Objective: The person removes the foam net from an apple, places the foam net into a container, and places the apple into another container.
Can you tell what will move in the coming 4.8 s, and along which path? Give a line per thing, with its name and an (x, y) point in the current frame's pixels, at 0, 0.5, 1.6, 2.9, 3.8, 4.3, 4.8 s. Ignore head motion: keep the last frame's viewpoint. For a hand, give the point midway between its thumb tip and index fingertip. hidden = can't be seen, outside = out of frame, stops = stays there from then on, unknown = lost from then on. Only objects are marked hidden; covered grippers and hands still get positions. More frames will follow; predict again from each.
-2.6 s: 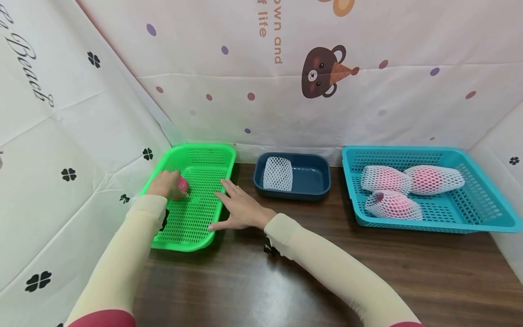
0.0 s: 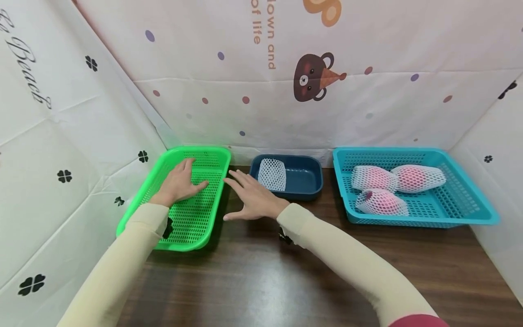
left hand: (201, 170) (213, 167) (242, 168) (285, 180) (307, 184) (322, 187) (334, 190)
right hand: (224, 198) (254, 180) (292, 164) (332, 158) (358, 159) (372, 162) (377, 163)

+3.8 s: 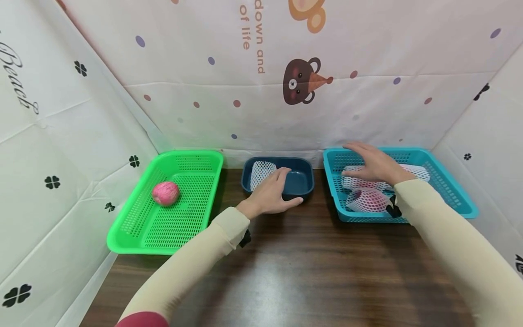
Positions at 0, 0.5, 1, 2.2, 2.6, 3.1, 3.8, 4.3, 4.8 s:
left hand: (298, 184) (312, 187) (324, 190) (342, 198) stops
right hand: (347, 160) (359, 162) (364, 163) (366, 171) (365, 174) (363, 177) (359, 178) stops

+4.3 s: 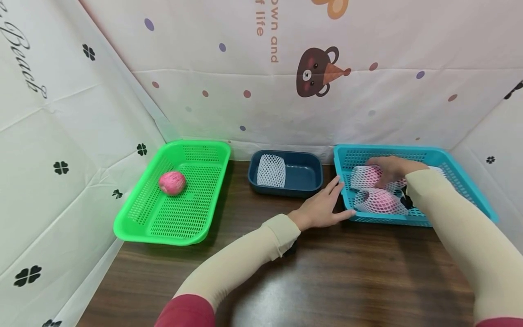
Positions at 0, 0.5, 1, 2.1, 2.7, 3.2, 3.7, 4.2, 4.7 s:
red-pink apple: (373, 176) (374, 177) (373, 178) (375, 176) (377, 170) stops
right hand: (372, 178) (372, 179) (371, 180) (371, 179) (372, 171) (373, 168) stops

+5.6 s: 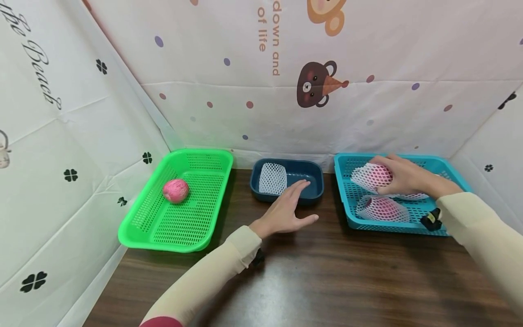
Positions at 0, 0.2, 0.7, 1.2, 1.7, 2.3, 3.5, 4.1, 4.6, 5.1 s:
red-pink apple: (378, 177) (378, 177) (375, 179) (373, 181) (366, 183) (350, 186) (315, 205) (303, 212) (296, 216) (289, 221)
white foam net: (375, 177) (375, 177) (371, 179) (368, 181) (362, 183) (346, 186) (312, 205) (300, 212) (293, 216) (287, 221)
right hand: (377, 178) (376, 178) (372, 180) (369, 181) (362, 183) (345, 186) (312, 207) (299, 214) (292, 218) (286, 224)

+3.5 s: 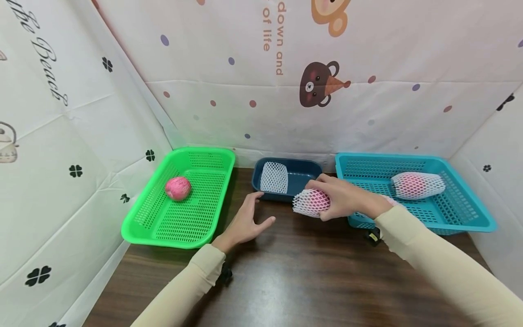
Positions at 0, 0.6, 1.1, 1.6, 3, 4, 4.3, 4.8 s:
red-pink apple: (317, 203) (304, 209) (297, 214) (291, 219) (286, 219) (286, 215) (285, 214) (287, 211)
white foam net: (314, 203) (302, 209) (295, 214) (288, 219) (285, 219) (286, 215) stops
right hand: (313, 205) (301, 211) (293, 216) (288, 222) (283, 222) (284, 220) (286, 220) (291, 217)

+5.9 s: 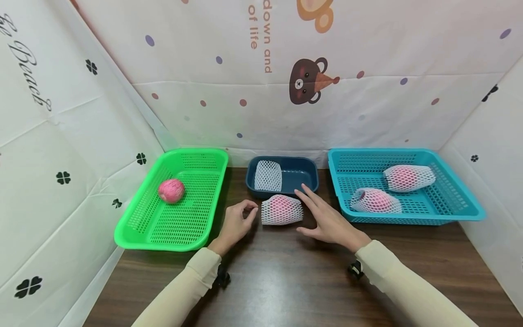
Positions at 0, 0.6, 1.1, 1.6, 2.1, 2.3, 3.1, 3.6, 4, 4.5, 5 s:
red-pink apple: (281, 209) (281, 209) (283, 209) (284, 211) (283, 211) (283, 212) (276, 214) (273, 213) (270, 213) (263, 214) (258, 216)
left hand: (258, 210) (265, 213) (272, 212) (279, 211) (279, 211) (279, 213) (273, 217) (271, 217) (271, 216) (268, 217) (260, 219)
right hand: (299, 212) (304, 212) (306, 214) (307, 218) (308, 219) (307, 219) (297, 216) (293, 213) (294, 212) (298, 213) (300, 208)

